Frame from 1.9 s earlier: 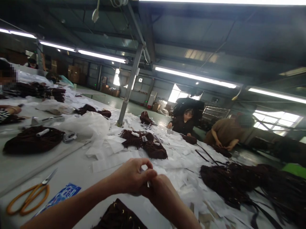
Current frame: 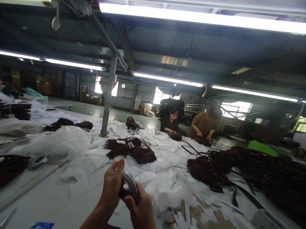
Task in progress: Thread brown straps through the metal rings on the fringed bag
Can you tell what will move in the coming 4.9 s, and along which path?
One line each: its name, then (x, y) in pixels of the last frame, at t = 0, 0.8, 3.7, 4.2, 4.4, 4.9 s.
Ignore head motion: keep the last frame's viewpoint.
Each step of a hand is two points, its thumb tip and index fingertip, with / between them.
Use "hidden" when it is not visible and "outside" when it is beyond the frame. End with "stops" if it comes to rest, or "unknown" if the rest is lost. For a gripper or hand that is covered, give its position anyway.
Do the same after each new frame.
coiled strap in shiny gray wrap: (128, 188) (131, 200) (139, 202) (135, 202) (134, 204) (130, 208)
left hand: (124, 159)/(121, 168) (123, 169)/(125, 178) (127, 180)/(131, 190) (124, 182)/(123, 202) unknown
right hand: (128, 191)/(128, 184) (139, 210)/(129, 199) unknown

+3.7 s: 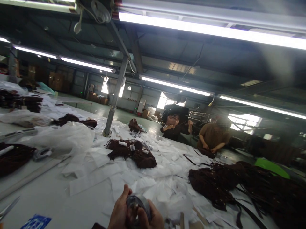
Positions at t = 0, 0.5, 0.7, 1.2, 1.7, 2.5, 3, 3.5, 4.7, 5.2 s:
coiled strap in shiny gray wrap: (138, 209) (134, 208) (133, 210) (129, 214) (133, 221) outside (121, 225) (110, 223) outside outside
left hand: (128, 184)/(131, 195) (124, 186)/(122, 206) unknown

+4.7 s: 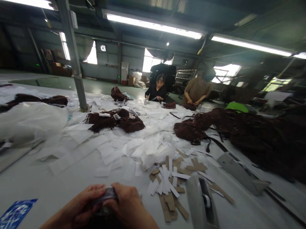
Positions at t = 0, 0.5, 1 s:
coiled strap in shiny gray wrap: (104, 199) (115, 206) (111, 200)
right hand: (102, 205)/(110, 191) (123, 199)/(126, 189) (170, 181)/(166, 182)

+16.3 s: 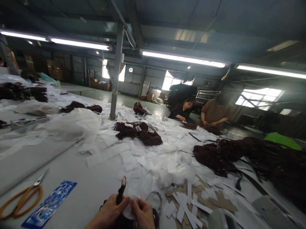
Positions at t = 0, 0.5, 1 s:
left hand: (131, 197)/(125, 207) (127, 195)/(121, 208) (123, 192)/(123, 203)

